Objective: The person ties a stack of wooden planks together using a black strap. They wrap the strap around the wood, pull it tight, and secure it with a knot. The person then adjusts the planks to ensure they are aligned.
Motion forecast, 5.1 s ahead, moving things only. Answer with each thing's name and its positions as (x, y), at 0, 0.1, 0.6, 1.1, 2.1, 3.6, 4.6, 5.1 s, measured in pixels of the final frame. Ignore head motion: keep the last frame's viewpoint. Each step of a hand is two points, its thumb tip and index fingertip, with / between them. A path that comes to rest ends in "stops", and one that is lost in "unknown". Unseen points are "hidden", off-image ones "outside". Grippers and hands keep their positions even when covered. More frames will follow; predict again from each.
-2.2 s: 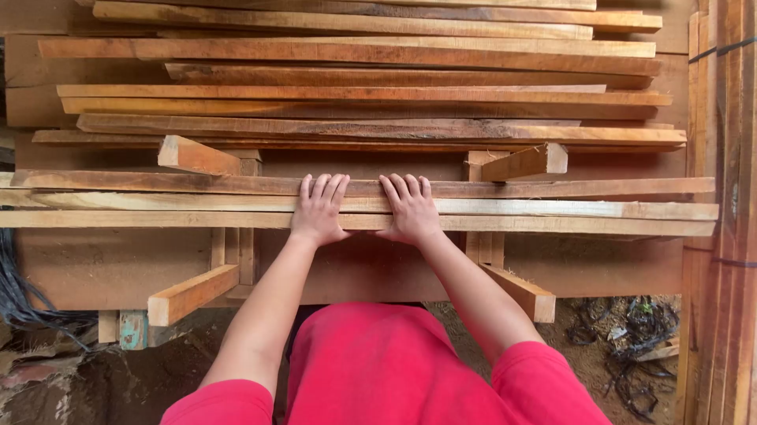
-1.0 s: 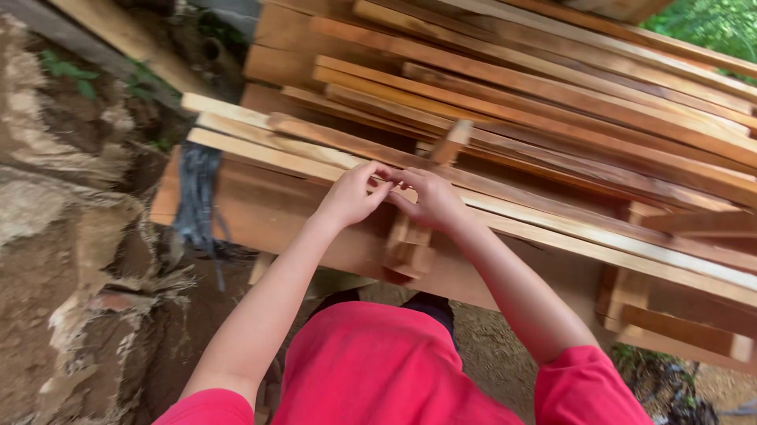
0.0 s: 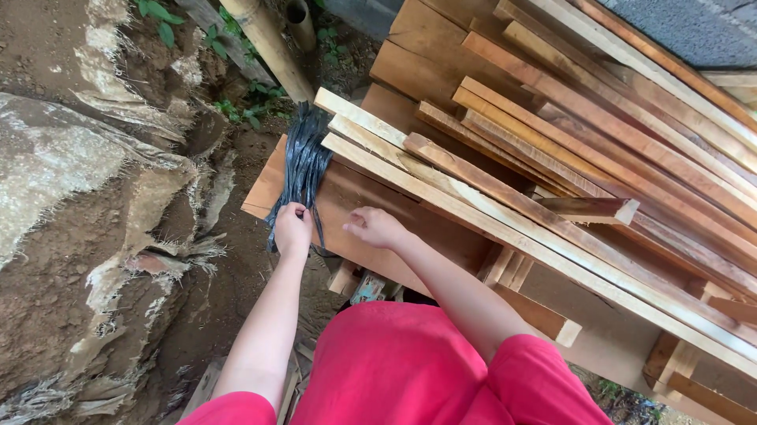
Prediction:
black tying strap: hidden hidden (293, 205) (376, 229) (506, 254) (487, 240) (498, 206) (504, 198)
left hand: (308, 214)/(304, 214) (311, 215)/(303, 210) (305, 213)/(302, 213) (384, 253)/(381, 246) (418, 215)/(443, 207) (459, 268)/(463, 261) (513, 216)/(502, 213) (515, 205)/(510, 204)
right hand: (348, 228)/(352, 219) (349, 226)/(353, 216) (354, 231)/(358, 223) (359, 204)/(365, 201) (481, 157)/(484, 175) (503, 208)/(499, 205) (502, 216)/(500, 197) (496, 216)/(494, 220)

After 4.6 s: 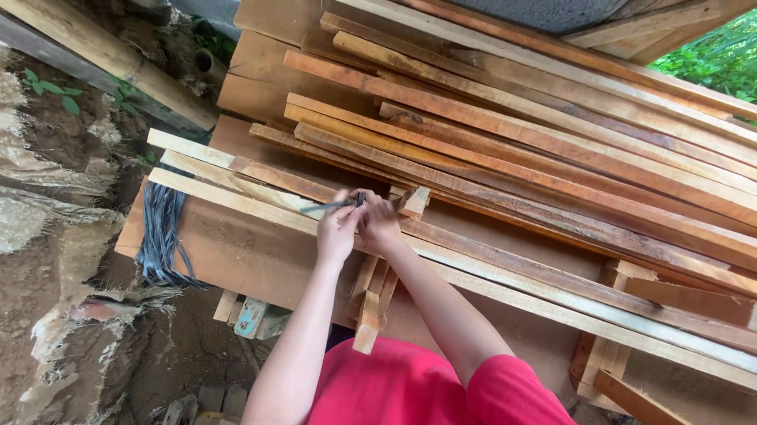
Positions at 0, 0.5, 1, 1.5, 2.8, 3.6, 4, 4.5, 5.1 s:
black tying strap: (350, 203) (352, 194) (350, 206) (353, 208) (348, 206) (352, 208) (348, 205) (337, 208) (352, 179)
left hand: (365, 210)/(359, 209) (361, 199)/(359, 199) (358, 212)/(356, 213) (360, 207)/(355, 206) (360, 205)/(357, 203) (355, 200)/(353, 206) (349, 196)/(347, 206) (344, 199)/(349, 194) (357, 172)/(364, 195)
right hand: (357, 212)/(351, 193) (351, 213)/(353, 218) (354, 209)/(349, 207) (355, 202)/(359, 215) (359, 190)/(355, 196) (350, 215)/(358, 209) (358, 210)/(359, 211) (351, 183)/(359, 194) (364, 188)/(368, 194)

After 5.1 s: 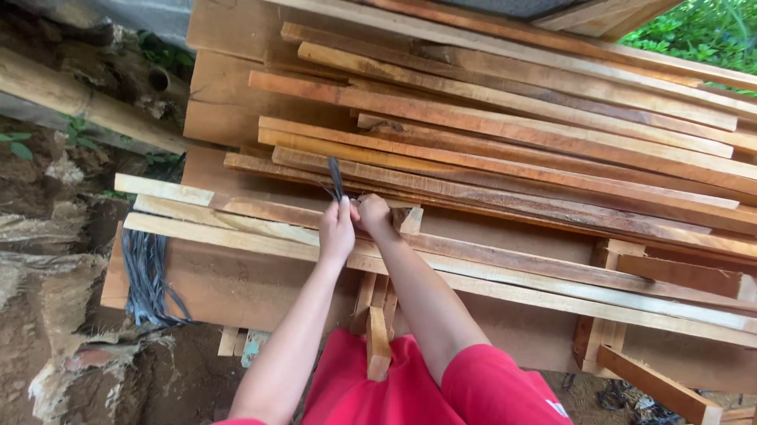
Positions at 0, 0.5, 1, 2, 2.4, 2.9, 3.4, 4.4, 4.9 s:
black tying strap: (341, 198) (352, 239) (351, 240) (350, 218) (343, 242) (341, 231) (350, 230) (348, 219) (350, 220)
left hand: (345, 197)/(356, 219) (358, 252)/(359, 261) (353, 252)/(359, 261) (356, 233)/(356, 252) (356, 261)/(342, 229) (344, 224)/(343, 231) (353, 242)/(352, 254) (352, 201)/(347, 209) (340, 220)/(343, 217)
right hand: (354, 202)/(358, 205) (352, 198)/(357, 211) (346, 218)/(352, 227) (353, 221)/(359, 224) (350, 210)/(352, 213) (347, 212)/(348, 217) (354, 220)/(355, 229) (346, 220)/(343, 219) (350, 212)/(349, 220)

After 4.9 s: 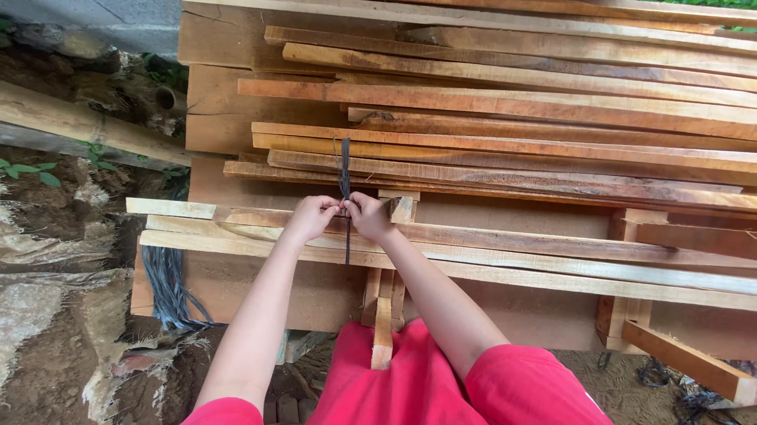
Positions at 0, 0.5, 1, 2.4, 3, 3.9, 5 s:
black tying strap: (347, 210) (347, 213) (345, 211) (346, 220) (346, 216) (344, 219) (334, 236)
left hand: (336, 211)/(339, 207) (342, 210)/(341, 211) (339, 209)/(339, 209) (341, 209)/(341, 211) (341, 200)/(339, 205) (342, 197)/(336, 201) (212, 300)/(207, 297)
right hand: (346, 202)/(345, 210) (346, 200)/(344, 211) (345, 212)/(344, 204) (349, 212)/(346, 205) (359, 229)/(360, 228) (350, 227)/(360, 234) (258, 255)/(270, 254)

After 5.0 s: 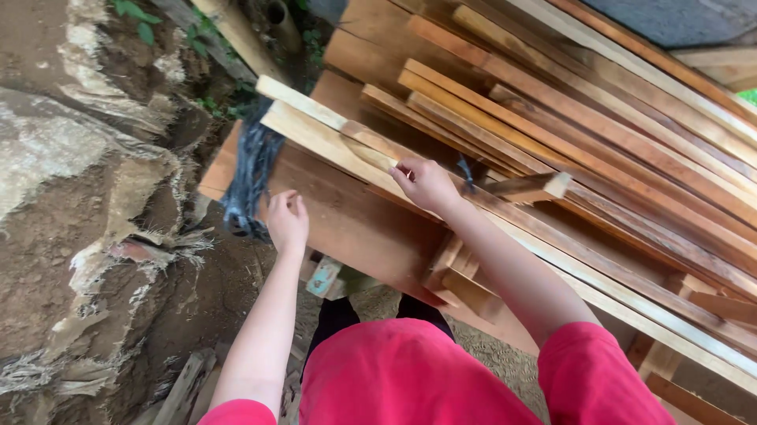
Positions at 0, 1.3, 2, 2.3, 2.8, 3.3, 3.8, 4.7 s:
black tying strap: hidden (457, 191) (583, 310) (574, 312) (591, 341) (610, 340) (536, 366) (560, 389)
left hand: (299, 200)/(296, 195) (420, 203)/(434, 203) (607, 301)/(586, 292) (581, 310)/(583, 310) (595, 350)/(591, 353) (610, 311)/(605, 300) (597, 299)/(599, 297) (622, 302)/(613, 311)
right hand: (394, 172)/(399, 178) (457, 201)/(448, 201) (590, 323)/(578, 311) (607, 331)/(584, 323) (617, 312)/(600, 302) (616, 336)/(606, 328) (546, 339)/(539, 338) (571, 349)/(559, 344)

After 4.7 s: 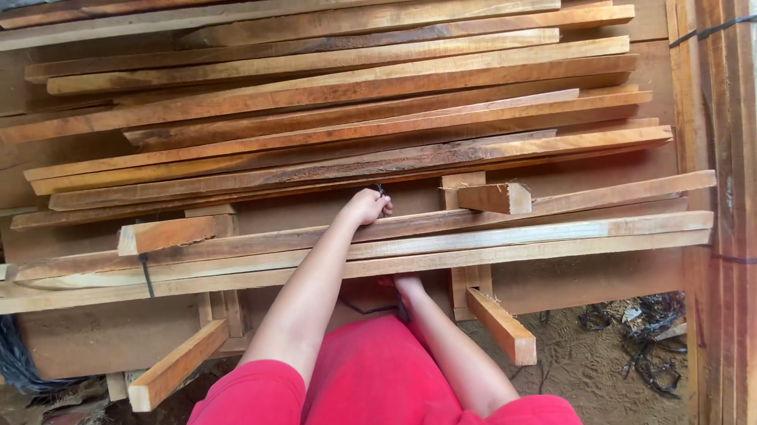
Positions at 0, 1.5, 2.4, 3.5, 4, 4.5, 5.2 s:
black tying strap: (384, 309) (394, 227) (393, 220) (391, 217) (382, 212) (380, 199) (372, 186)
left hand: (388, 200)/(392, 211) (384, 206)/(388, 208) (381, 192)/(388, 203) (375, 195)/(380, 203) (382, 206)/(383, 215) (379, 195)/(383, 204) (376, 198)/(376, 197)
right hand: (382, 267)/(383, 265) (385, 197)/(385, 204) (407, 186)/(408, 182) (388, 231)/(377, 233) (373, 182)/(372, 183) (375, 218)/(380, 215) (371, 213)/(367, 214)

